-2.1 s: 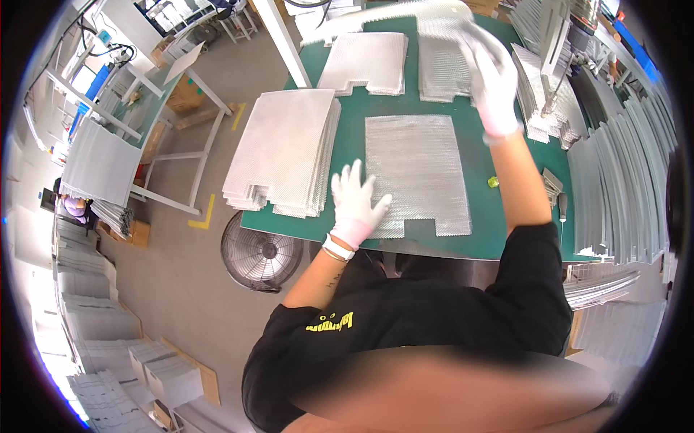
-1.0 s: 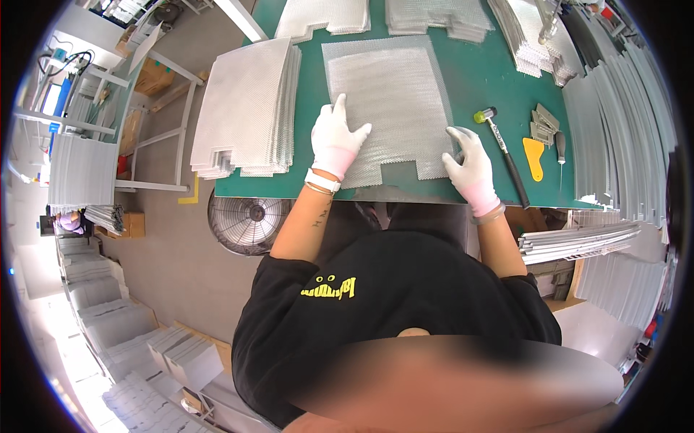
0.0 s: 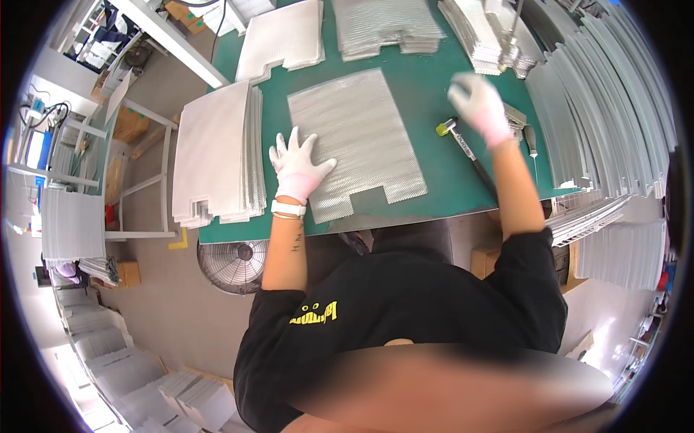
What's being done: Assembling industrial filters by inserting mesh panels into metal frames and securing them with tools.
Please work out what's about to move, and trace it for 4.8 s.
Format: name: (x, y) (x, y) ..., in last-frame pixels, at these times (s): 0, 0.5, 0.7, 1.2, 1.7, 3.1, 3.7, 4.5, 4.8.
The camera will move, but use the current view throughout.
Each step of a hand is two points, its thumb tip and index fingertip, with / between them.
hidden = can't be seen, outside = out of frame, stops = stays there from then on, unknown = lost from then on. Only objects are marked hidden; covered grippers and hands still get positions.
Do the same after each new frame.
notched silver mesh sheet: hidden (504, 16) (501, 25) (507, 27) outside (353, 140) (357, 140) (361, 160) (363, 170)
gray-green plastic latch: hidden hidden hidden hidden hidden hidden (510, 121) (384, 242) (383, 238)
left hand: (331, 163)/(312, 136) (324, 171)/(295, 139) (333, 176)/(307, 144) (335, 183)/(307, 152) (336, 183)/(323, 154) (344, 184)/(314, 154) (341, 184)/(331, 153) (348, 224)/(358, 224) (355, 233)/(365, 231)
right hand: (453, 91)/(455, 80) (488, 32)/(508, 26) (486, 43)/(505, 32) (487, 40)/(509, 30) (496, 36)/(523, 23) (410, 174)/(416, 150) (510, 109)/(516, 95) (390, 235)/(384, 235) (389, 231)/(387, 231)

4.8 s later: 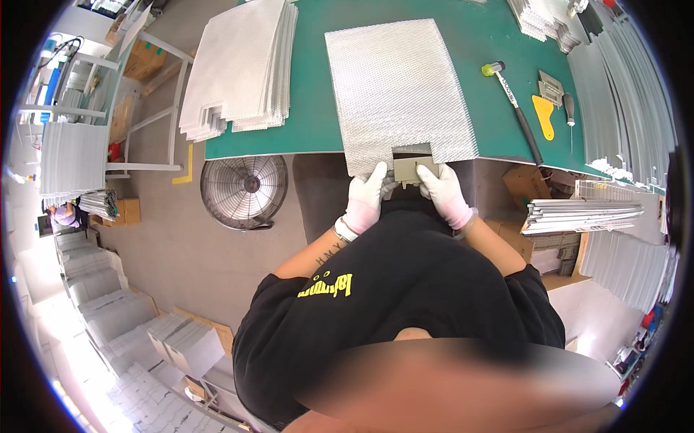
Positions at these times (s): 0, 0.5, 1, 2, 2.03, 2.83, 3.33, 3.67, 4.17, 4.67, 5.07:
notched silver mesh sheet: (399, 93) (400, 94) (396, 96) (413, 115) (414, 114) (421, 73) (411, 61) stops
gray-green plastic latch: (413, 170) (414, 167) (410, 176) (453, 184) (453, 183) (428, 141) (409, 113) stops
bendable aluminum frame strip: hidden hidden hidden hidden hidden hidden hidden (580, 217) (589, 209) (434, 160) (420, 237)
left hand: (380, 163)/(390, 164) (385, 163)/(395, 166) (397, 170)/(405, 176) (451, 167)/(464, 137) (451, 167)/(464, 137) (435, 135)/(451, 107) (437, 192)/(451, 186) (422, 207)/(430, 200) (431, 200)/(437, 194) (308, 140)/(336, 137) (319, 153)/(343, 169)
right hand: (417, 166)/(413, 167) (418, 167)/(412, 172) (438, 159)/(431, 167) (463, 174)/(451, 168) (463, 173)/(451, 168) (489, 194)/(488, 180) (509, 190)/(508, 180) (527, 204)/(524, 198) (520, 200)/(514, 185) (513, 184)/(492, 168) (648, 192)/(640, 186)

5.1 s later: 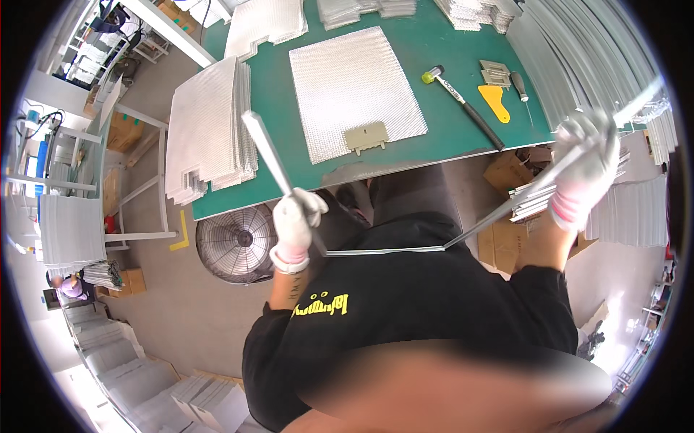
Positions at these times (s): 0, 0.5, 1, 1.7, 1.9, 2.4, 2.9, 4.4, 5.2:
notched silver mesh sheet: (356, 92) (356, 92) (356, 92) (354, 96) (353, 95) (356, 100) (356, 112) (356, 94) (324, 46)
gray-green plastic latch: (365, 136) (365, 136) (365, 136) (365, 136) (365, 136) (365, 136) (349, 163) (366, 135) (358, 128)
bendable aluminum frame strip: (385, 250) (390, 256) (393, 246) (395, 255) (403, 250) (400, 259) (403, 266) (434, 261) (403, 287)
left hand: (286, 197)/(312, 208) (325, 157)/(299, 132) (312, 99)/(294, 98) (316, 97)/(279, 90) (325, 102)/(291, 91) (399, 179)/(406, 178) (382, 156)/(397, 153) (321, 151)/(312, 137) (282, 163)/(266, 136)
right hand: (610, 126)/(599, 125) (409, 75)/(411, 69) (405, 102)/(400, 76) (419, 124)/(408, 102) (418, 126)/(407, 104) (422, 136)/(410, 115) (429, 166)/(435, 133) (409, 113)/(408, 113) (434, 108)/(432, 103)

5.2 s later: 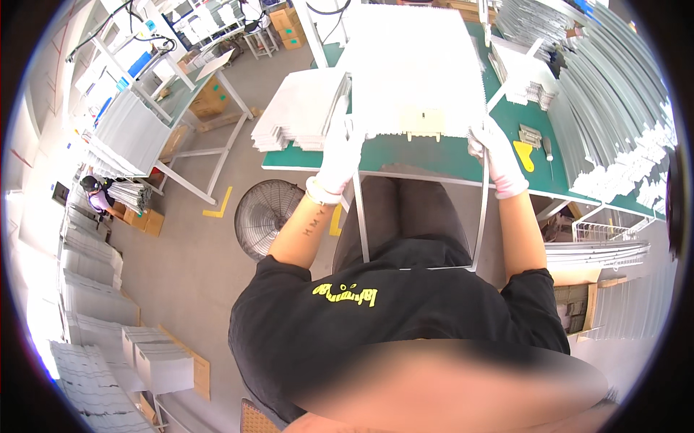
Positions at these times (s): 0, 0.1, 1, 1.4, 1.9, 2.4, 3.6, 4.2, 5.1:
notched silver mesh sheet: (416, 70) (411, 55) (406, 5) (401, 10) (396, 12) (394, 17) (405, 105) (408, 97) (404, 138)
gray-green plastic latch: (423, 121) (418, 118) (404, 62) (405, 68) (403, 73) (403, 76) (404, 142) (402, 137) (400, 127)
bendable aluminum frame strip: (418, 268) (417, 261) (402, 138) (404, 136) (402, 132) (404, 134) (404, 150) (413, 105) (403, 141)
left hand: (365, 132)/(362, 111) (356, 130)/(345, 101) (355, 69)/(350, 61) (352, 74)/(346, 71) (342, 71)/(338, 61) (346, 77)/(343, 71) (361, 121)/(360, 113) (348, 114)/(354, 113) (382, 152)/(390, 149)
right hand: (474, 126)/(474, 125) (470, 121)/(471, 119) (457, 65)/(469, 78) (460, 69)/(462, 67) (458, 67)/(462, 62) (464, 75)/(464, 70) (458, 113)/(458, 103) (483, 88)/(482, 98) (499, 223)/(506, 205)

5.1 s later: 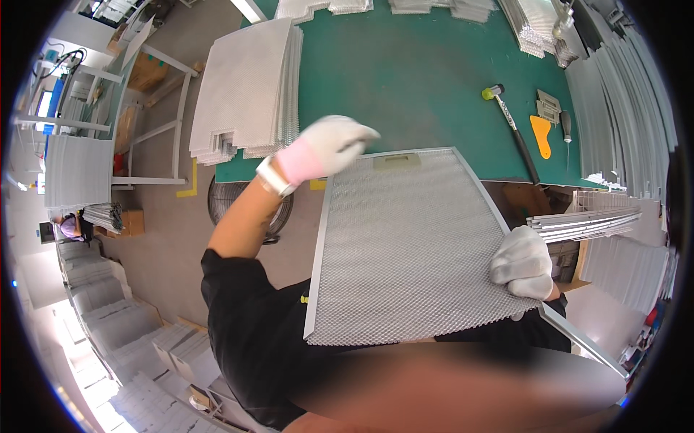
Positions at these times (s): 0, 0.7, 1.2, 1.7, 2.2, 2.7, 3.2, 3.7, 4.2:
notched silver mesh sheet: (412, 244) (414, 228) (423, 155) (399, 116) (386, 132) (383, 116) (379, 108) (386, 102) (373, 67)
gray-green plastic latch: (396, 161) (399, 157) (399, 160) (398, 164) (389, 182) (375, 181) (371, 181) (376, 175) hidden
bendable aluminum frame strip: (396, 153) (407, 151) (428, 157) (399, 172) (388, 190) (375, 189) (370, 188) (375, 184) (335, 42)
left hand: (362, 148)/(372, 137) (255, 207)/(355, 173) (331, 185)/(317, 169) (306, 111)/(284, 78) (315, 106)/(283, 76) (307, 68)/(254, 62) (281, 71)/(253, 54) (286, 61)/(258, 45) (504, 101)/(526, 99)
right hand: (509, 300)/(523, 280) (527, 269)/(529, 235) (559, 158)/(532, 132) (529, 90)/(508, 49) (467, 95)/(429, 63) (461, 71)/(392, 36) (456, 68)/(386, 35) (555, 66)/(554, 23) (520, 147)/(521, 128)

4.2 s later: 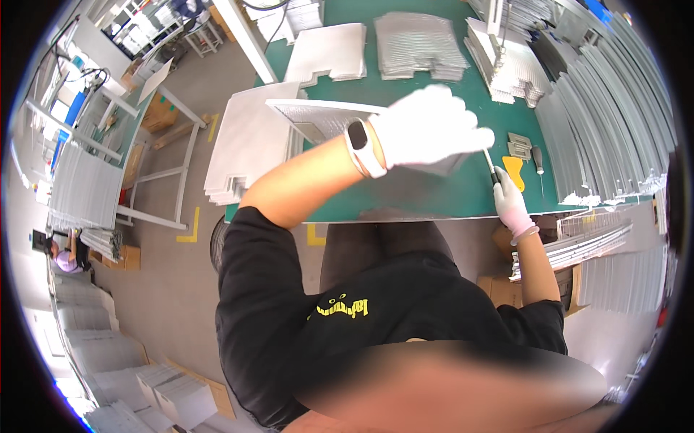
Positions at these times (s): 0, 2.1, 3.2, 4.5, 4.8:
notched silver mesh sheet: (363, 124) (377, 129) (371, 117) (375, 184) (394, 200)
gray-green plastic latch: hidden (321, 120) (332, 109) (339, 140) (366, 163)
bendable aluminum frame strip: (336, 105) (363, 97) (320, 101) (332, 130) (375, 145)
arm-mounted electric screwdriver: hidden (517, 49) (514, 58) (540, 82) (542, 96)
left hand: (463, 140)/(481, 135) (484, 141)/(478, 136) (483, 139)/(480, 134) (369, 277)/(373, 269) (359, 173)/(343, 150)
right hand: (495, 185)/(495, 168) outside (516, 9)/(497, 2) outside (548, 1)/outside

